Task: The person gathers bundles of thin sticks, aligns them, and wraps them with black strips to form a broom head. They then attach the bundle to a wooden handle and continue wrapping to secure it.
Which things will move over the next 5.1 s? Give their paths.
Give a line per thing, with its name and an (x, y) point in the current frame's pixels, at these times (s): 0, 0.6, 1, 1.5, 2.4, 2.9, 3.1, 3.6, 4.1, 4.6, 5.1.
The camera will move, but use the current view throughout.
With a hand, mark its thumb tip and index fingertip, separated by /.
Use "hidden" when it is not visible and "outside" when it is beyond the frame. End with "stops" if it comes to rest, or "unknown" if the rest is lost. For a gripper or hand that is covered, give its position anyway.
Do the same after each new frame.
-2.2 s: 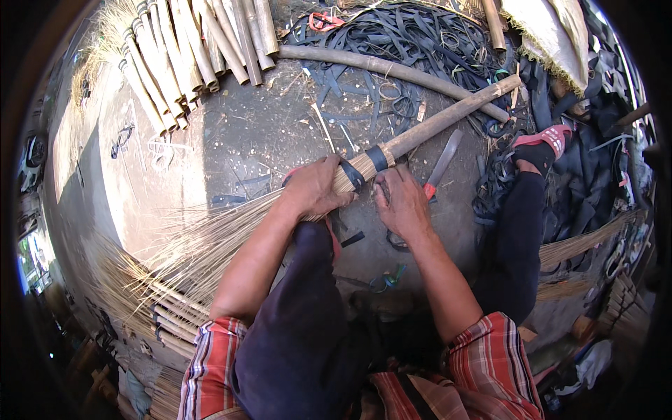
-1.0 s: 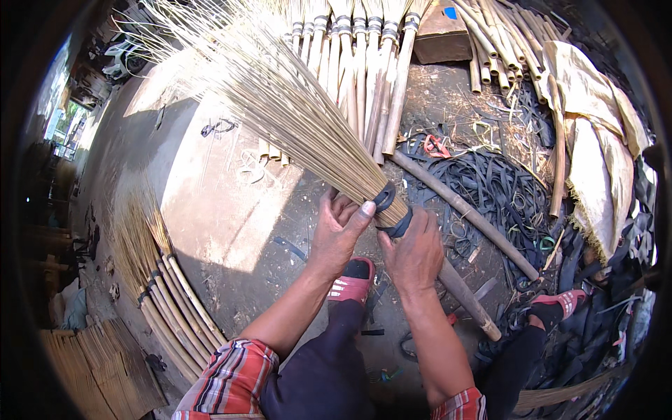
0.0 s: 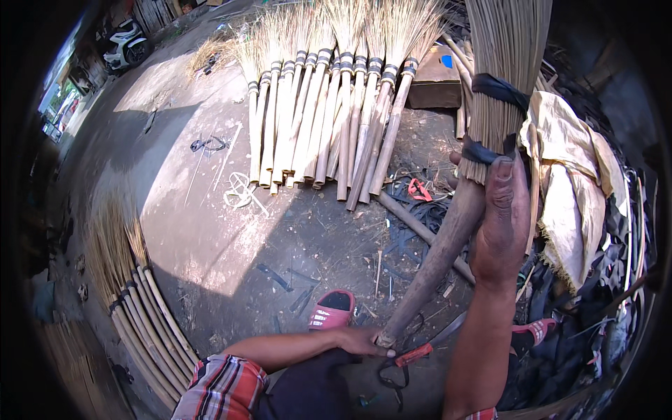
stick broom with two black bands: (491, 147) (363, 80) (382, 87) stops
bundle of long thin sticks: hidden hidden hidden (517, 419) outside outside outside outside (605, 357) (608, 358) (612, 371)
left hand: (390, 361)/(395, 352) (343, 190)/(339, 191) (338, 283)/(335, 282) (318, 284)/(321, 256) (352, 352)/(346, 314) (394, 397)/(385, 347) outside/(473, 384) outside (607, 369)/(579, 382) (594, 372)/(563, 383) (586, 388)/(555, 399)
right hand: (502, 170)/(495, 145) (453, 332)/(456, 322) (514, 386)/(517, 377) outside (483, 417)/(478, 418) outside outside outside outside outside outside

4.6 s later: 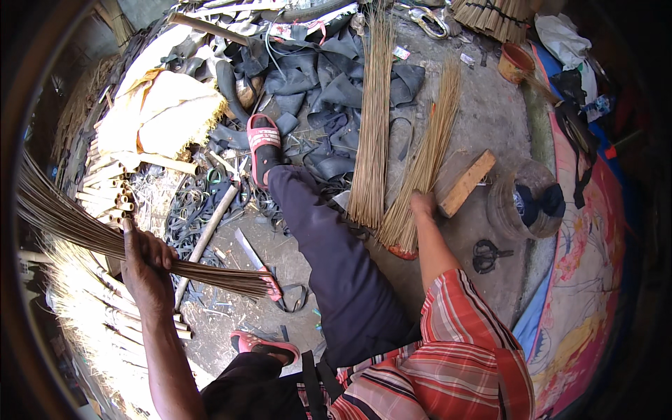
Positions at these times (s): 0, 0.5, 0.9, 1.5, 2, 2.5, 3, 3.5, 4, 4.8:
bundle of long thin sticks: (100, 237) (100, 222) (108, 213) (118, 205) (109, 210) (124, 207) (103, 243) (143, 192) (179, 191) (107, 315)
small bundle of thin sticks: (435, 149) (427, 128) (423, 142) (424, 147) (426, 132) (411, 81) hidden hidden hidden hidden
left hand: (122, 222)/(142, 254) (133, 220)/(152, 256) (148, 223)/(167, 264) (156, 221)/(172, 263) (155, 226)/(172, 267) (165, 219)/(200, 248) (101, 294)/(134, 226) (226, 243)/(221, 239) (267, 239)/(254, 229) (180, 283)/(194, 281)
right hand: (413, 188)/(417, 194) (411, 178)/(419, 180) (406, 184)/(421, 188) (410, 196)/(420, 197) (414, 181)/(421, 183) (399, 176)/(399, 171) (220, 300)/(216, 279) (144, 283)/(142, 241) (206, 260)/(205, 245) (232, 307)/(232, 293)

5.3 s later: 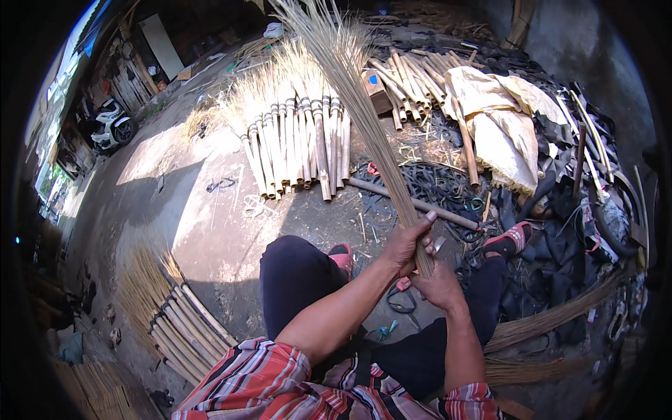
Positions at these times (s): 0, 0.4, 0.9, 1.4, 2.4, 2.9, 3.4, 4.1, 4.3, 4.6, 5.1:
bundle of long thin sticks: (373, 136) (369, 165) (349, 131) (458, 142) (486, 162) (496, 159) (455, 149) (312, 195) (312, 191) stops
bamboo handle with thin bristle tuft: hidden hidden hidden hidden (167, 292) (212, 189) (327, 202) (346, 211) (347, 213) (348, 209) (347, 215)
left hand: (429, 209)/(423, 222) (414, 180)/(411, 201) (425, 193)/(426, 209) (270, 235)/(262, 224) (208, 312)/(214, 317) (220, 187)/(229, 185) (353, 209)/(348, 208) (350, 197)/(346, 198) stops
right hand: (408, 275)/(415, 267) (494, 261)/(466, 237) (415, 259)/(440, 220) (435, 258)/(437, 250) (445, 265)/(448, 259) (454, 266)/(458, 260) (444, 260)/(448, 253) (371, 236)/(384, 219) (364, 215)/(371, 210) (355, 218)/(356, 201) (349, 236)/(358, 211)

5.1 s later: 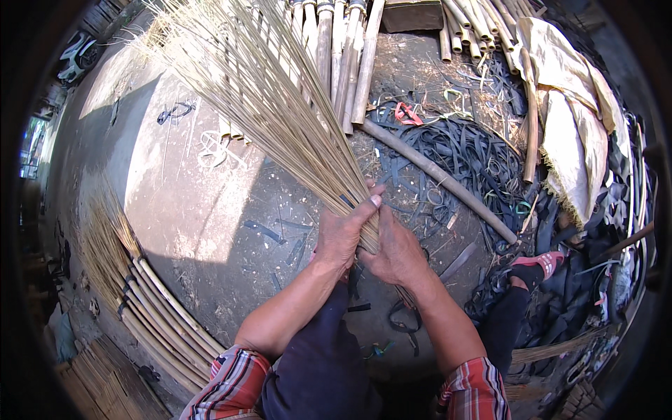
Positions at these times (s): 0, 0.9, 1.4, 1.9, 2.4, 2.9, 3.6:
bundle of long thin sticks: (310, 157) (325, 150) (325, 148) (315, 145) (298, 168) (342, 263) (331, 254)
bamboo handle with thin bristle tuft: (359, 217) (372, 214) (374, 214) (369, 212) (371, 216) (395, 251) (384, 244)
left hand: (378, 201)/(365, 181) (385, 201)/(379, 192) (386, 200)/(380, 190) (381, 199)/(374, 188) (365, 243)/(351, 228) (363, 280)/(354, 252) (357, 262)/(354, 242)
right hand: (358, 252)/(378, 205) (371, 243)/(372, 218) (374, 245)/(378, 217) (368, 238)/(378, 211) (364, 230)/(375, 214) (380, 254)/(379, 249) (419, 310)/(431, 304)

